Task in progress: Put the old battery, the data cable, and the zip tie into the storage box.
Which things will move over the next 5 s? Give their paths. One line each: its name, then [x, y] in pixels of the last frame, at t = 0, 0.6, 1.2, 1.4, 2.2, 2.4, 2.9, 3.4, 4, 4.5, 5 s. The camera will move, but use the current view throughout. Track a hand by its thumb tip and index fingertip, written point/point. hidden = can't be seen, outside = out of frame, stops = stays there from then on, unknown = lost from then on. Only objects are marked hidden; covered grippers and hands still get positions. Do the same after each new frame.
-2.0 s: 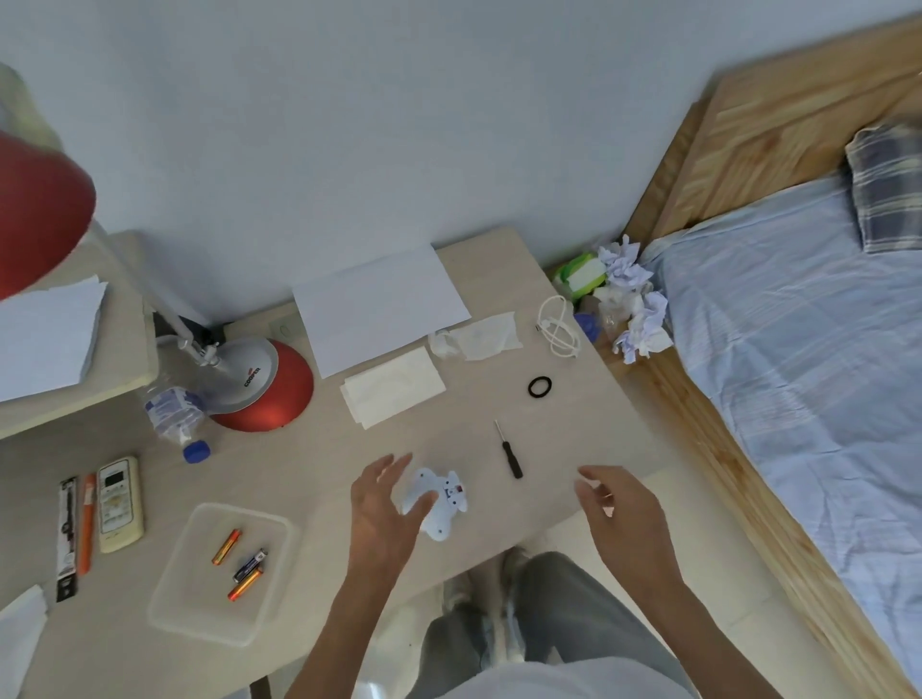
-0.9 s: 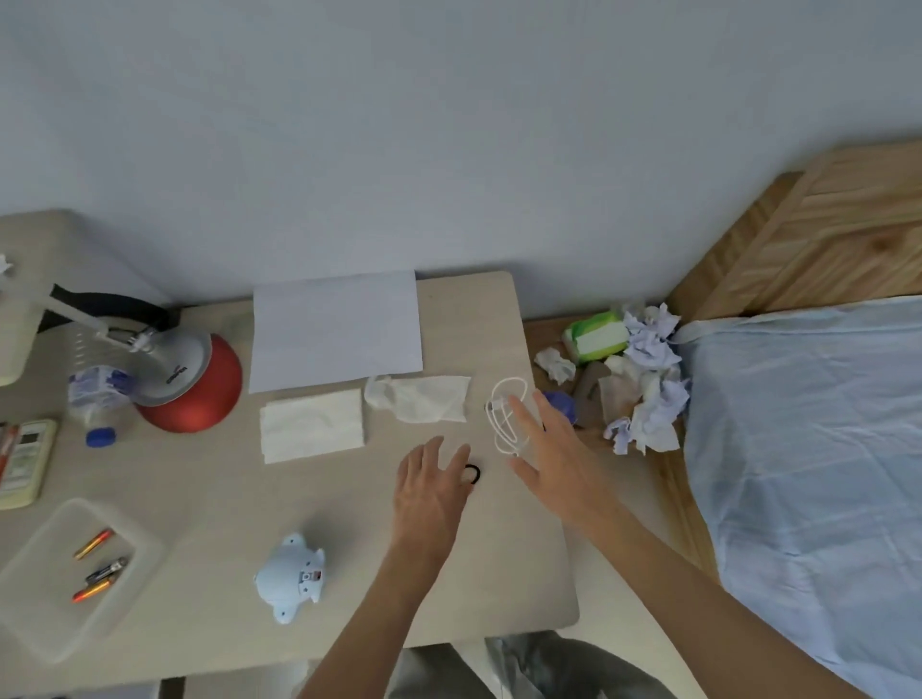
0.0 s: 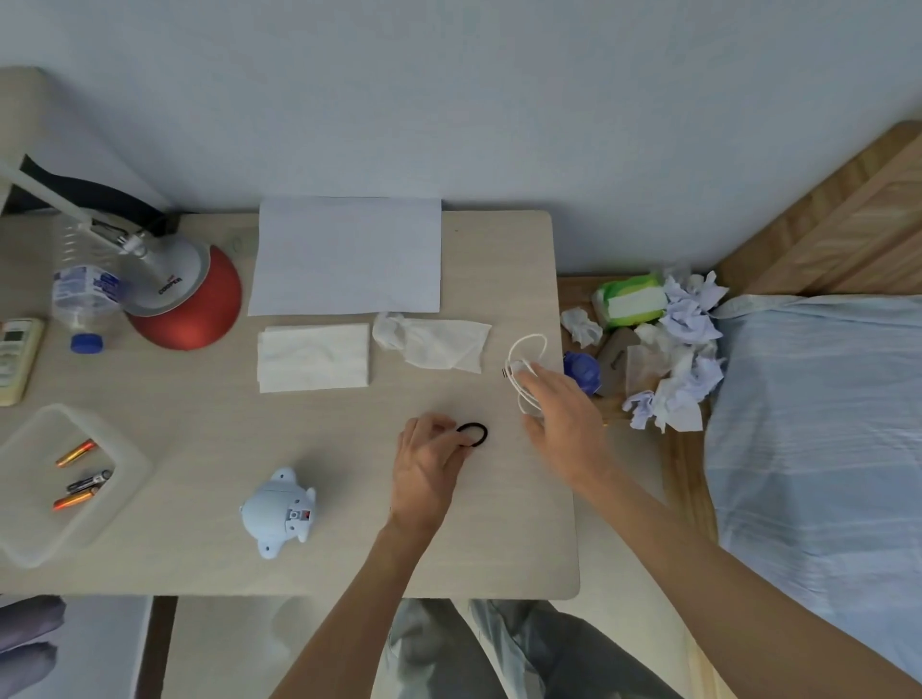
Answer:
black ring tie: [473, 434] [429, 434] [111, 512] outside outside outside [73, 469] [46, 490] stops
coiled white data cable: [526, 373] [528, 384] [293, 449] [113, 509] outside [11, 456] [90, 445] [75, 461] stops
left hand: [464, 448]/[466, 441] [422, 457]/[423, 449] [92, 556]/[91, 543] outside outside outside [38, 484]/[43, 482] [10, 489]/[18, 468] outside [25, 509]/[5, 456] [42, 505]/outside
right hand: [531, 419]/[519, 368] [525, 434]/[518, 383] [295, 538]/[251, 463] [109, 611]/[23, 557] outside outside [36, 494]/[36, 457] [36, 521]/[30, 482] [236, 561]/[260, 523] [372, 532]/[395, 496] [394, 500]/[417, 504]

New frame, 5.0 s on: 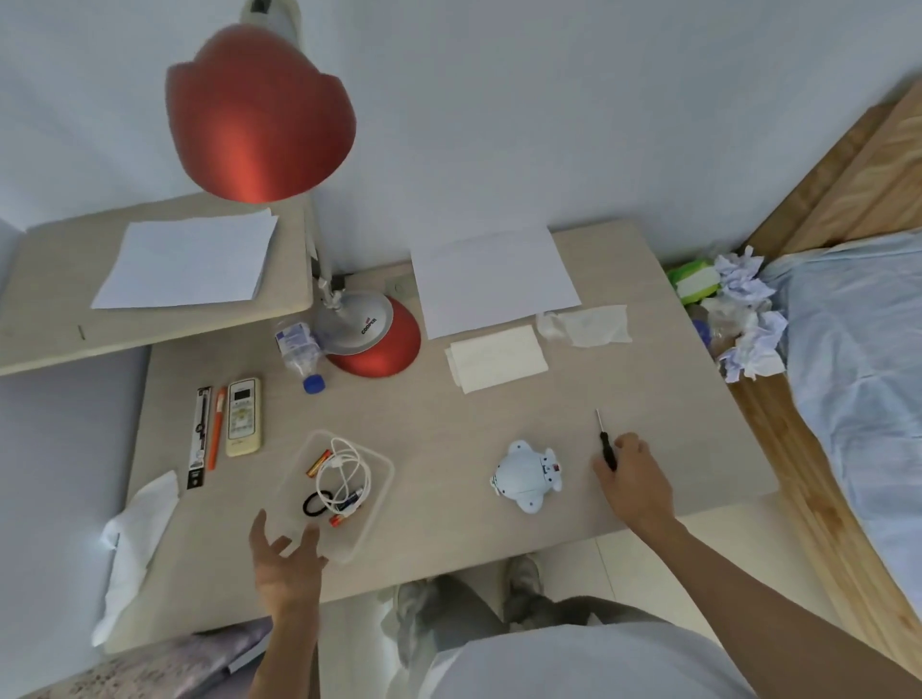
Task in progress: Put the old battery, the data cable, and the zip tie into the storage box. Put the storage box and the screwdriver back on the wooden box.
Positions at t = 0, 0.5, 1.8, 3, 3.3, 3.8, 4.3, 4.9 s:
black ring tie: [317, 503] [317, 507] [453, 368] hidden hidden hidden hidden hidden
coiled white data cable: [343, 477] [346, 482] [504, 365] hidden hidden hidden hidden hidden
clear plastic storage box: [330, 496] [329, 502] [490, 392] hidden hidden hidden hidden hidden
small black-handled screwdriver: [605, 442] [604, 443] [685, 372] hidden hidden hidden hidden hidden
left hand: [317, 523]/[267, 510] [317, 546]/[263, 507] [419, 384]/[412, 302] unknown
right hand: [599, 456]/[619, 455] [608, 455]/[616, 460] [677, 378]/[683, 363] unknown

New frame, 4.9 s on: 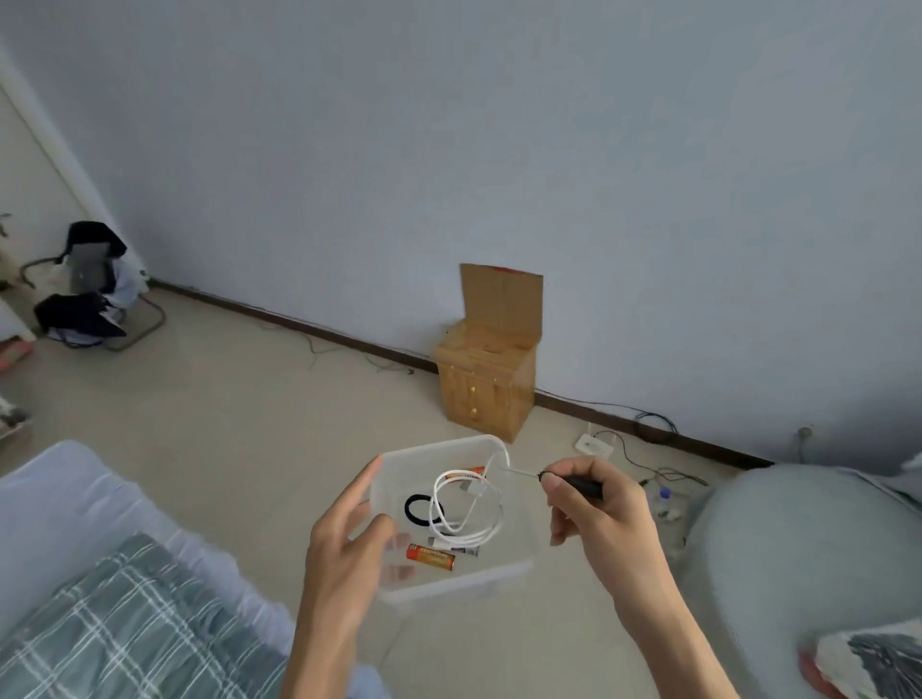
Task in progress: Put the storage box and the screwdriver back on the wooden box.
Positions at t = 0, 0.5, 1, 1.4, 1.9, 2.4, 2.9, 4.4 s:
black ring tie: [422, 510] [419, 317] [427, 264] [426, 219] [432, 213] [443, 239] [456, 291] [471, 325]
coiled white data cable: [467, 506] [445, 314] [445, 261] [440, 216] [442, 213] [451, 242] [464, 295] [478, 329]
clear plastic storage box: [451, 519] [436, 326] [440, 270] [438, 226] [439, 220] [446, 244] [459, 296] [473, 330]
small black-handled screwdriver: [556, 480] [501, 305] [485, 256] [471, 207] [468, 203] [472, 237] [488, 293] [499, 350]
left hand: [392, 528]/[394, 456] [405, 325]/[402, 285] [414, 272]/[415, 243] [413, 227]/[415, 202] [420, 216]/[426, 199] [434, 239]/[442, 226] [445, 292]/[454, 282] [468, 322]/[469, 319]
right hand: [551, 479]/[547, 483] [498, 305]/[496, 306] [482, 255]/[481, 257] [470, 208]/[468, 207] [467, 203]/[467, 203] [470, 237]/[470, 237] [486, 293]/[487, 293] [496, 351]/[498, 354]

